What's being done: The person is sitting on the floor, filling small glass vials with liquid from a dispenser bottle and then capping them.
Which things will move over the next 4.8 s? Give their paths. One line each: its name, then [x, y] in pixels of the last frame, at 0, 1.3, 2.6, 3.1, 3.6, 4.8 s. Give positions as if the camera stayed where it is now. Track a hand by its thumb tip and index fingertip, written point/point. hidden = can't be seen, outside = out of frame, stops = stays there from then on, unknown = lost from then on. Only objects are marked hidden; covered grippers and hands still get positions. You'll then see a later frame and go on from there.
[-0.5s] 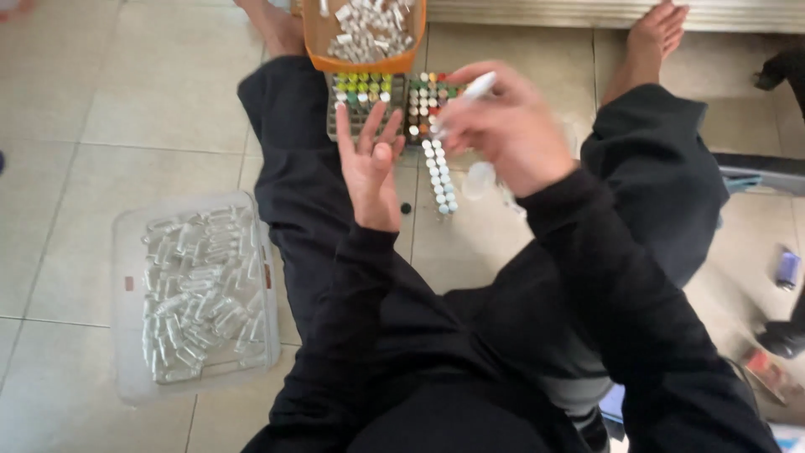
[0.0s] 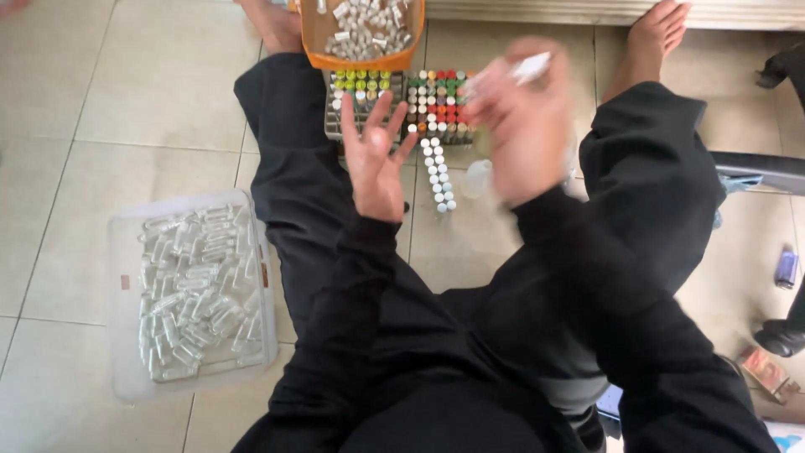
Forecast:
small glass vial with white cap: [509, 76] [424, 159] [434, 131] [523, 78] [491, 115] [511, 105]
left hand: [382, 142]/[346, 99] [379, 126]/[358, 101] [377, 127]/[372, 98] [356, 127]/[362, 101] [355, 122]/[362, 97] [369, 136]/[370, 107]
right hand: [470, 96]/[486, 76] [424, 156]/[437, 130] [425, 139]/[430, 126] [489, 96]/[515, 73] [452, 124]/[481, 105] [478, 113]/[489, 103]

